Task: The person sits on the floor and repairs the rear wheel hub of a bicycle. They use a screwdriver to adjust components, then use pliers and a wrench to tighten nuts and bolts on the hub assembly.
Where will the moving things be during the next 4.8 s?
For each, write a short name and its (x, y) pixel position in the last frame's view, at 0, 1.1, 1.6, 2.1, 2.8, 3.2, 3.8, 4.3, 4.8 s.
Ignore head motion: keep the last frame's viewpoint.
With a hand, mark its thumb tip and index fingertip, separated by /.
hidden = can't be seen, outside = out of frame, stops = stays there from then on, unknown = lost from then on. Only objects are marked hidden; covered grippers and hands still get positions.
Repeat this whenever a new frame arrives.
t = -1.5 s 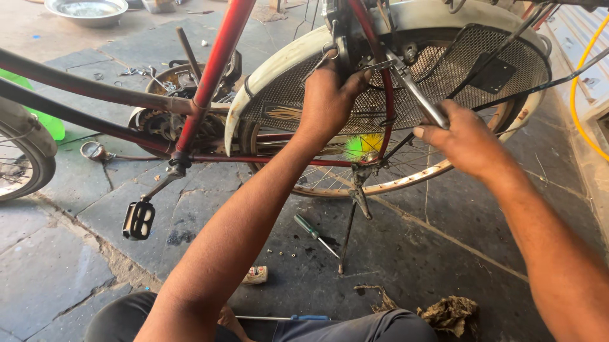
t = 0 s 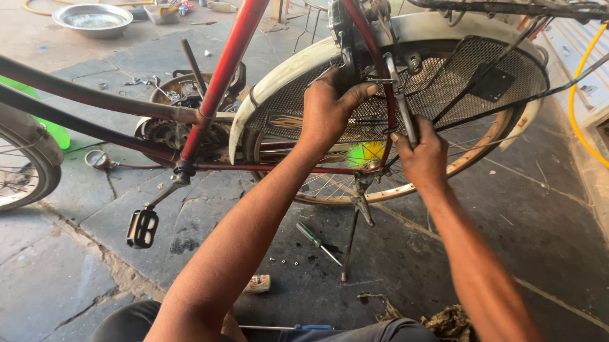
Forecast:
steel pliers: (402, 103) (431, 101) (404, 106) (420, 111) (409, 121) (416, 115) (417, 111) (412, 108) (413, 105)
right hand: (395, 132)/(407, 121) (432, 138)/(455, 101) (395, 140)/(415, 120) (415, 163)/(434, 144) (401, 161)/(410, 141) (413, 152)/(421, 119) (420, 149)/(426, 120) (415, 146)/(422, 120) (416, 139)/(420, 116)

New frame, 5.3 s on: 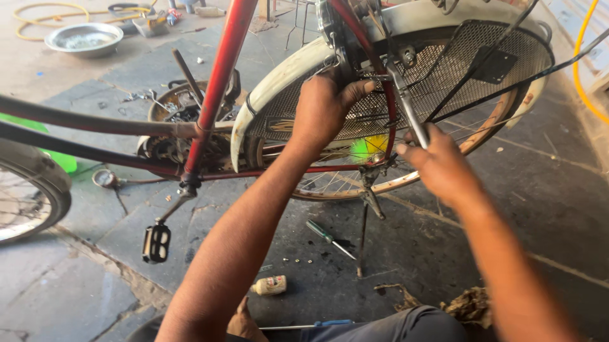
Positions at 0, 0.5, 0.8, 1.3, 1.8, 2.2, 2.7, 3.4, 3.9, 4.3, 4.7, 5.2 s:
steel pliers: (408, 106) (412, 185) (404, 104) (405, 95) (406, 93) (413, 109) (418, 110) (403, 95) (402, 104) (387, 109) (372, 92) (385, 206)
perforated metal clamp strap: (379, 78) (375, 82) (376, 75) (374, 75) (374, 77) hidden hidden hidden hidden (385, 64) stops
left hand: (374, 85)/(355, 81) (364, 81)/(356, 76) (357, 88)/(350, 88) (359, 87)/(348, 88) (359, 87)/(351, 84) (395, 74)/(363, 81) (379, 86)/(360, 81) (392, 80)/(345, 78) (384, 81)/(342, 62) (392, 82)/(343, 53) (366, 82)/(351, 71) (376, 62)/(354, 67)
right hand: (396, 145)/(405, 142) (397, 205)/(387, 201) (405, 137)/(416, 126) (403, 126)/(413, 122) (405, 120)/(422, 127) (405, 126)/(421, 127) (413, 127)/(428, 128) (409, 122)/(414, 121) (391, 136)/(407, 136) (371, 139)/(389, 137) (345, 118)/(351, 118) (368, 211)/(370, 210)

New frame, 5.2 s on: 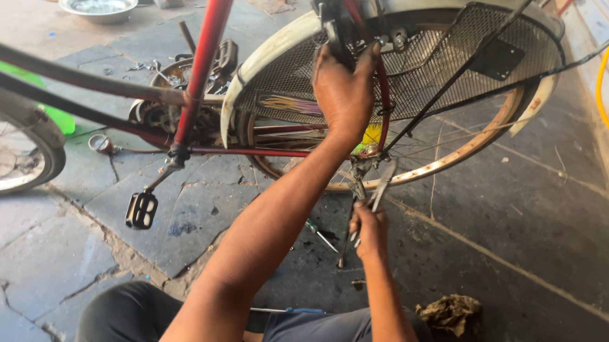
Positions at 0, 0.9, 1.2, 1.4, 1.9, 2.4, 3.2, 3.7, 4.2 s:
steel pliers: (375, 199) (396, 90) (391, 85) (389, 94) (388, 94) (386, 98) (379, 103) (386, 96) (387, 91)
perforated metal clamp strap: (384, 48) (371, 47) (367, 46) (368, 51) (368, 49) (370, 47) (373, 44) stops
left hand: (374, 42)/(352, 47) (356, 61)/(350, 51) (356, 61)/(351, 48) (357, 60)/(350, 50) (353, 51)/(352, 55) (347, 73)/(332, 77) (336, 34)/(319, 6) (338, 38)/(306, 17) (344, 39)/(307, 14)
right hand: (357, 202)/(359, 202) (393, 124)/(406, 87) (379, 128)/(396, 100) (372, 135)/(385, 106) (367, 136)/(377, 108) (363, 137)/(377, 108) (351, 137)/(364, 111) (381, 135)/(400, 97) (376, 127)/(401, 105)

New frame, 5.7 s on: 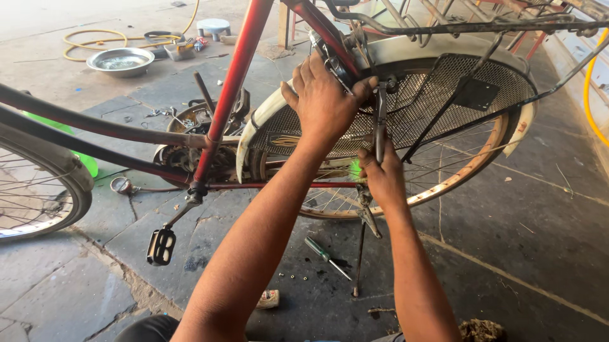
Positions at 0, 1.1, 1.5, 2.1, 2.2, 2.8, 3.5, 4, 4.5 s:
steel pliers: (381, 122) (381, 126) (388, 123) (381, 116) (380, 115) (398, 123) (396, 111) (395, 116) (367, 267)
left hand: (375, 83)/(313, 53) (368, 85)/(316, 54) (369, 89)/(319, 58) (368, 90)/(322, 59) (369, 90)/(321, 59) (371, 89)/(322, 58) (359, 110)/(323, 60) (346, 127)/(322, 65) (368, 95)/(328, 30)
right hand: (357, 150)/(362, 138) (372, 168)/(401, 130) (389, 163)/(408, 130) (363, 141)/(379, 123) (363, 143)/(380, 119) (401, 161)/(409, 121) (377, 131)/(393, 116) (383, 139)/(415, 111) (366, 251)/(360, 258)

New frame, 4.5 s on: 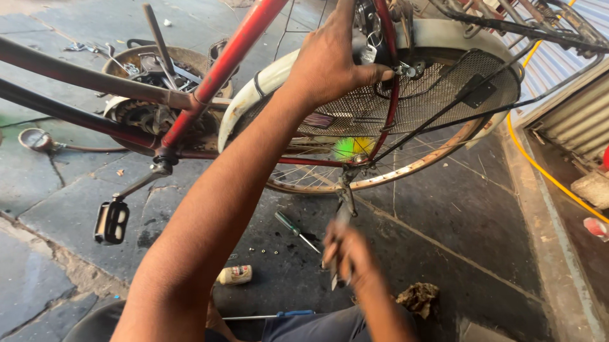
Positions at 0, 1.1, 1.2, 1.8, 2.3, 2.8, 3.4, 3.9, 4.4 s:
steel pliers: (340, 242) (408, 159) (414, 135) (417, 117) (424, 115) (412, 111) (403, 143) (323, 243) (329, 269)
left hand: (385, 77)/outside (389, 90)/(350, 23) (389, 91)/(352, 19) (383, 73)/outside (385, 75)/outside (380, 76)/outside (372, 79)/outside unknown
right hand: (340, 227)/(333, 233) (390, 189)/(405, 156) (397, 169)/(419, 129) (400, 150)/(425, 109) (401, 133)/(424, 124) (391, 121)/(419, 118) (388, 157)/(406, 153) (323, 263)/(337, 259) (334, 290)/(342, 278)

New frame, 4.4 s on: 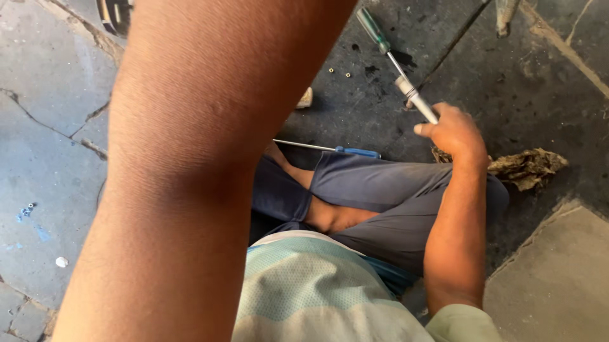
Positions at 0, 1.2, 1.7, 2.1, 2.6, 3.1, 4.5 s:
steel pliers: (419, 103) (407, 125) stops
small screw: hidden hidden (337, 45) (354, 35) outside hidden hidden
small nut: (331, 70) hidden (338, 59) (351, 47) hidden hidden hidden
left hand: (371, 27)/(344, 10) (350, 17)/(324, 18) unknown
right hand: (417, 130)/(434, 116) (314, 59)/(311, 48) (334, 37)/(334, 37) (360, 30)/(357, 29) outside unknown

